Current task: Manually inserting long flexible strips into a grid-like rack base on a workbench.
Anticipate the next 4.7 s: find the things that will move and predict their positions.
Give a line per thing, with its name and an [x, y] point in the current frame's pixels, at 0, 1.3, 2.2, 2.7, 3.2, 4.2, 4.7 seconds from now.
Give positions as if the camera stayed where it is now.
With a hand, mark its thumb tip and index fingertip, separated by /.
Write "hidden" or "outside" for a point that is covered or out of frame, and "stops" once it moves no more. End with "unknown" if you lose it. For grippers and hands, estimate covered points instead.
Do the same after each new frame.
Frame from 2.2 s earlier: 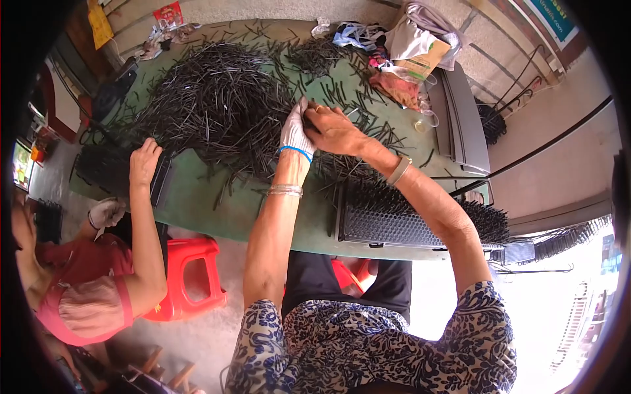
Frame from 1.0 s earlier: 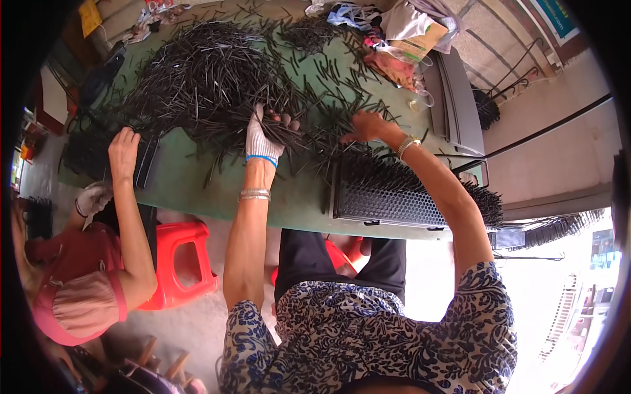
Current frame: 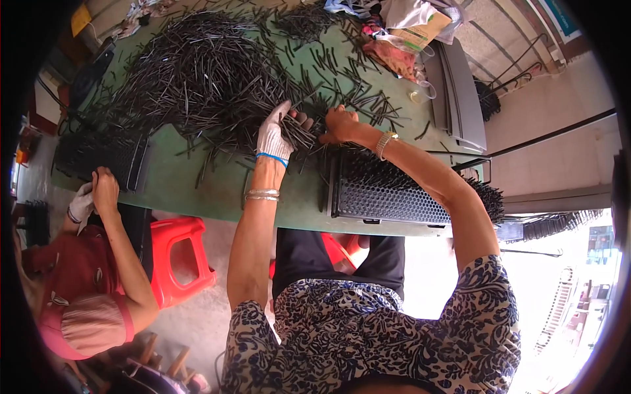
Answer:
bundle of black flexible strips: [296, 132] [295, 112] [256, 120] [283, 136] [278, 131] [284, 146] [270, 144]
left hand: [285, 100]/[288, 110] [276, 81]/[284, 80] [241, 94]/[247, 100] [277, 115]/[277, 110] [261, 137]/[275, 124] [300, 152]/[287, 137] [295, 148]/[283, 133]
right hand: [320, 145]/[334, 115] [290, 96]/[299, 81] [326, 109]/[330, 114] [286, 132]/[297, 101] [258, 138]/[284, 111] [301, 114]/[298, 107] [426, 165]/[427, 155]

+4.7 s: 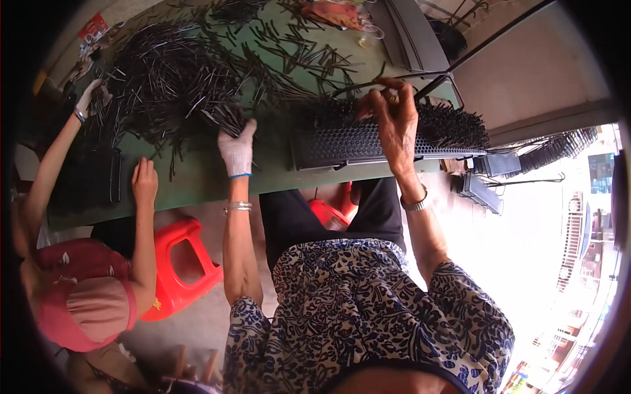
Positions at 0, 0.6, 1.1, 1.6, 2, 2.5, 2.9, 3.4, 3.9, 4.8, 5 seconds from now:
bundle of black flexible strips: [230, 121] [248, 125] [262, 133] [273, 163] [296, 195] [313, 190] [318, 193] [324, 191] [327, 195] [326, 186] [328, 184]
left hand: [253, 119]/[240, 108] [231, 101]/[238, 107] [243, 108]/[252, 114] [255, 136]/[260, 140] [303, 180]/[310, 182] [329, 194]/[330, 198] [335, 196]/[335, 195] [341, 196]/[339, 190] [342, 195]/[340, 185] [345, 195]/[342, 186] [346, 198]/[341, 191]
right hand: [375, 91]/[375, 83] [327, 114]/[325, 113] [308, 139]/[305, 114] [319, 174]/[314, 169] [343, 119]/[342, 116] [332, 112]/[331, 110] [323, 114]/[321, 109] [308, 126]/[308, 113] [334, 162]/[332, 154] [329, 113]/[331, 109] [318, 122]/[319, 114]

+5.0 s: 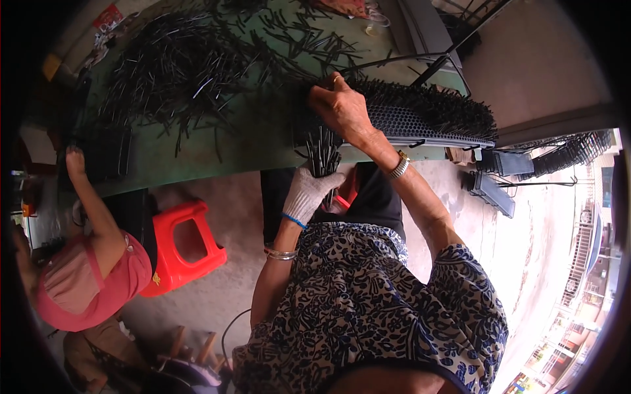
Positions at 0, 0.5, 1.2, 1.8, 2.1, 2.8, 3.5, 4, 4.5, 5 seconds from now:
bundle of black flexible strips: [323, 163] [342, 162] [330, 166] [325, 165] [324, 166] [333, 164] [328, 163] [326, 163] [333, 164] [331, 156]
left hand: [341, 177]/[337, 171] [350, 184]/[338, 170] [345, 181]/[344, 176] [343, 177]/[342, 173] [341, 178]/[341, 172] [351, 175]/[348, 170] [342, 167]/[342, 167] stops
right hand: [314, 101]/[315, 93] [313, 133]/[327, 136] [337, 86]/[336, 84] [335, 89]/[333, 87] [330, 96]/[329, 90] [333, 125]/[332, 122] [347, 82]/[348, 84] [328, 95]/[328, 90] [333, 134]/[331, 130] [337, 111]/[338, 116]

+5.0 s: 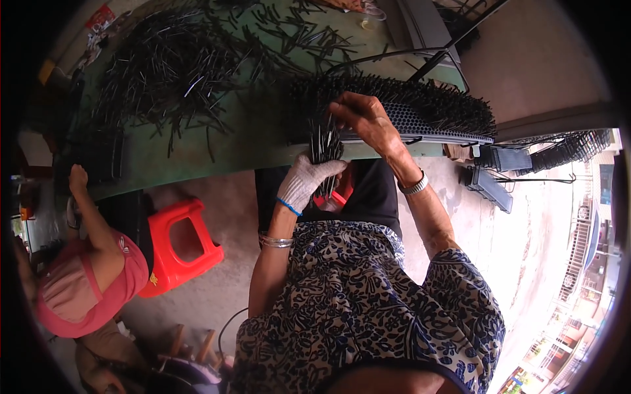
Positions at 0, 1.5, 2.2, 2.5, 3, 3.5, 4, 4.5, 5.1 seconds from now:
bundle of black flexible strips: [325, 155] [323, 158] [324, 163] [322, 163] [321, 162] [323, 162] [329, 164] [333, 162] [346, 173]
left hand: [342, 164]/[340, 164] [335, 173]/[336, 171] [337, 174]/[337, 172] [337, 174]/[337, 170] [335, 171]/[335, 167] [337, 173]/[335, 170] [342, 173]/[343, 171] [347, 173]/[346, 172] [358, 186]/[361, 180]
right hand: [332, 109]/[332, 113] [372, 81]/[368, 85] [334, 89]/[332, 85] [328, 97]/[323, 88] [354, 122]/[340, 107] [332, 150]/[326, 137] [362, 99]/[364, 95] [345, 106]/[345, 95] [345, 139]/[340, 137]

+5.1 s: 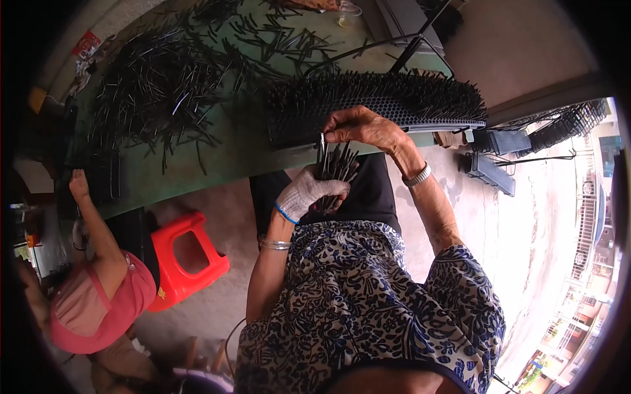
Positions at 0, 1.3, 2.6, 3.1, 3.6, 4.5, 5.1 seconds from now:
bundle of black flexible strips: [333, 172] [332, 169] [332, 171] [341, 172] [343, 159] [331, 173] [329, 170]
left hand: [346, 184]/[350, 177] [344, 177]/[344, 178] [346, 181]/[344, 178] [353, 184]/[353, 178] [354, 171]/[352, 174] [338, 169]/[347, 156] [334, 162]/[345, 151]
right hand: [328, 139]/[324, 137] [339, 97]/[340, 93] [333, 101]/[338, 93] [335, 134]/[331, 136] [344, 108]/[345, 114] [356, 86]/[356, 86] [350, 87]/[352, 87]

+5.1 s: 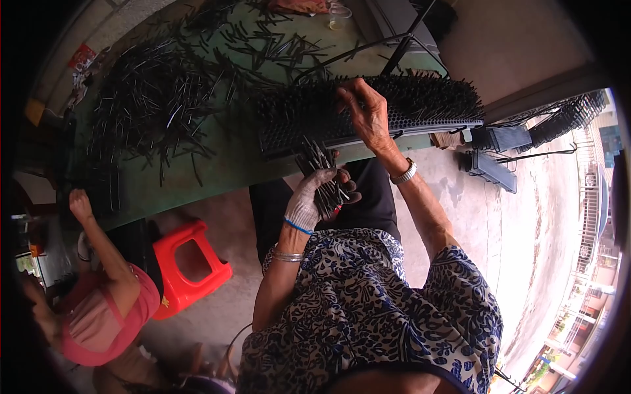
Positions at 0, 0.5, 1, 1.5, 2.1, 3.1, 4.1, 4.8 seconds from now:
right hand: [340, 93]/[342, 92] [340, 90]/[339, 90] [342, 87]/[341, 87] [338, 87]/[340, 88] [338, 89]/[338, 89] [336, 108]/[336, 103] [343, 85]/[347, 89] [338, 92]/[341, 89]

